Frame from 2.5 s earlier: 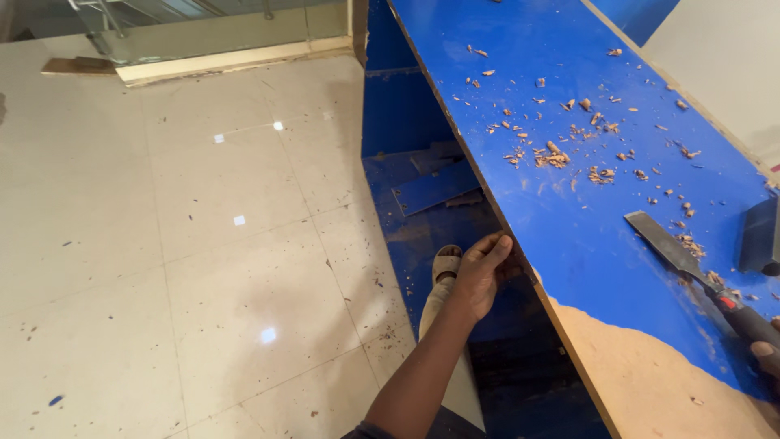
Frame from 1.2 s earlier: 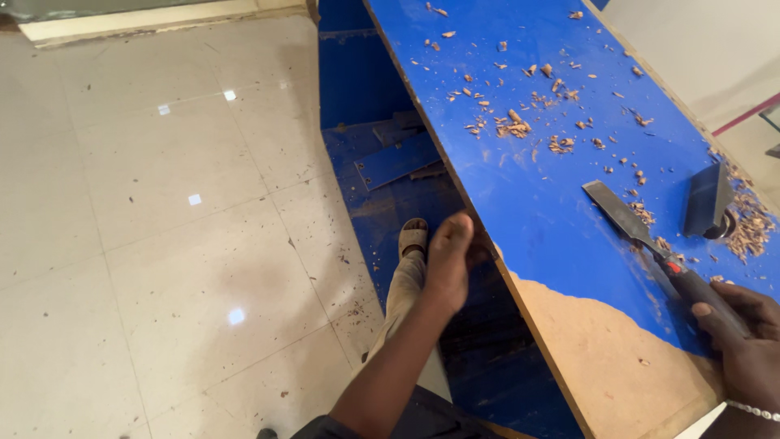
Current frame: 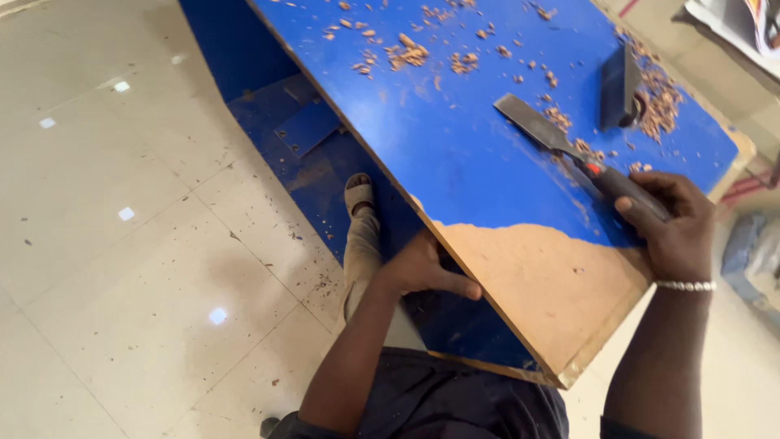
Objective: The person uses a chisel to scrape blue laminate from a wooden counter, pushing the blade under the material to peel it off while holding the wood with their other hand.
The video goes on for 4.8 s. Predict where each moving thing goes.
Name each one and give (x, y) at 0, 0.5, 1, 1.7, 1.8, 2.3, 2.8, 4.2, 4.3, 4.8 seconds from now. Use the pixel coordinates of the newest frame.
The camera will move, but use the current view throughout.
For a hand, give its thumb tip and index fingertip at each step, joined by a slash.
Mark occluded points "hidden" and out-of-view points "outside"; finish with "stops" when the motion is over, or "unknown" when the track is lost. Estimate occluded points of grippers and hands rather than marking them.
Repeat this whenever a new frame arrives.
wide chisel with black and red handle: (584, 162) (587, 158) (588, 159) (582, 163) (577, 160) (579, 159) (586, 161) (590, 163) (594, 163) (632, 178)
left hand: (476, 295)/(480, 224) (497, 320)/(506, 267) (554, 399)/(551, 343) (502, 320)/(502, 248) (485, 298)/(480, 232) (431, 231)/(436, 228) (424, 199)/(430, 211) (474, 312)/(471, 273) (477, 295)/(477, 250) (518, 233)/(534, 165)
right hand: (619, 204)/(638, 181) (623, 198)/(642, 177) (621, 198)/(639, 177) (611, 203)/(631, 181) (606, 203)/(627, 183) (615, 202)/(631, 185) (620, 206)/(637, 186) (613, 206)/(630, 183) (614, 207)/(629, 182) (639, 226)/(651, 201)

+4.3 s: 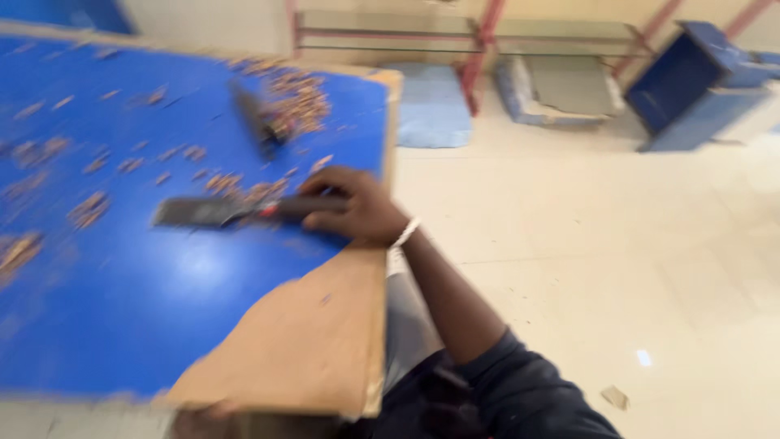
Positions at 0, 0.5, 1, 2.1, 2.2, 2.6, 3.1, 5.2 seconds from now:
wide chisel with black and red handle: (258, 210) (273, 214) (273, 226) (272, 248) (265, 250) (271, 238) (278, 242) (259, 305)
left hand: (292, 385)/(266, 342) (286, 294)/(239, 235) (294, 286)/(244, 236) (309, 293)/(261, 246) (305, 293)/(254, 248) (308, 281)/(252, 234) (306, 278)/(254, 233) (319, 292)/(292, 271)
right hand: (309, 226)/(304, 194) (323, 237)/(317, 206) (339, 233)/(330, 204) (317, 260)/(310, 225) (317, 261)/(307, 228) (323, 241)/(320, 217) (332, 247)/(327, 211) (317, 282)/(284, 265)

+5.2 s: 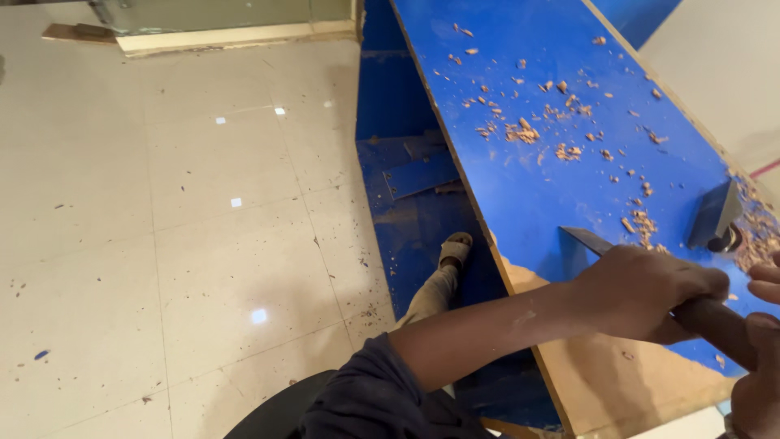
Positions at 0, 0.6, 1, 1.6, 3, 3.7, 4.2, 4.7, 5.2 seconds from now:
wide chisel with black and red handle: (661, 288) (665, 309) (659, 310) (636, 306) (605, 360) (601, 301) (625, 355) (719, 384) (753, 432)
left hand: (705, 335)/(716, 305) (744, 381)/(738, 336) (725, 373)/(711, 343) (694, 385)/(683, 348) (661, 436)/(651, 411) (663, 385)/(641, 356) (676, 428)/(645, 417) outside outside
right hand: (750, 333)/(747, 299) outside/(727, 295) (704, 327)/(702, 309) (650, 333)/(685, 310) (630, 425)/(645, 384) (601, 348)/(637, 316) outside/(655, 395) (750, 434)/outside outside

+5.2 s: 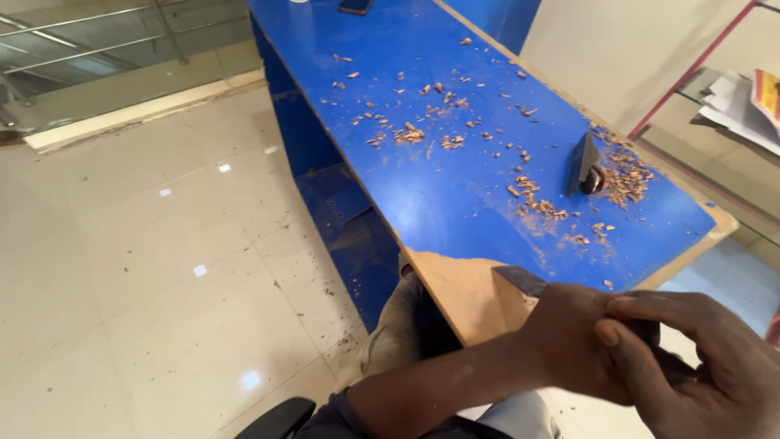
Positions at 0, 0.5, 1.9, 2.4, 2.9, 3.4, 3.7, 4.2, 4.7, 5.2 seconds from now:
wide chisel with black and red handle: (585, 317) (577, 323) (532, 336) (525, 364) (546, 347) (511, 327) (526, 314) (488, 269) (478, 254) (479, 255)
left hand: (654, 372)/(630, 349) (617, 334)/(599, 315) (573, 408)/(575, 379) outside/(578, 423) (608, 434)/(592, 407) (591, 418)/(572, 384) (593, 393)/(572, 335) (508, 301)/(480, 237) (493, 272)/(469, 231) (493, 268)/(467, 234)
right hand: (607, 322)/(628, 298) (591, 345)/(622, 327) (550, 387)/(551, 341) outside/(611, 348) outside/(636, 394) (538, 370)/(567, 319) (550, 376)/(589, 307) (522, 308)/(520, 272) (506, 282)/(511, 253) (513, 285)/(514, 255)

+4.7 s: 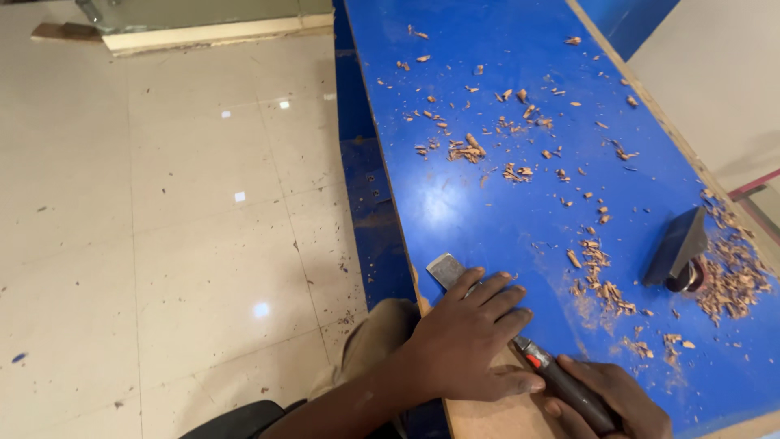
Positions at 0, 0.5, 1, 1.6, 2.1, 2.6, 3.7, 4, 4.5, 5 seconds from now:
wide chisel with black and red handle: (524, 346) (526, 352) (539, 332) (478, 184) (485, 181) (496, 183) (508, 204) (515, 209) (549, 225) (560, 235)
left hand: (537, 389)/(522, 311) (540, 386)/(519, 318) (539, 302)/(517, 233) (470, 142)/(424, 106) (439, 151)/(406, 110) (412, 132)/(370, 109) (384, 127)/(365, 118) (386, 126)/(366, 120) (381, 116)/(365, 117) (370, 121)/(359, 115)
right hand: (549, 395)/(568, 359) (558, 410)/(573, 368) (562, 396)/(580, 349) (495, 223)/(504, 184) (496, 222)/(505, 183) (506, 227)/(514, 187) (532, 253)/(539, 207) (542, 259)/(548, 213) (594, 278)/(589, 234) (604, 289)/(604, 241)

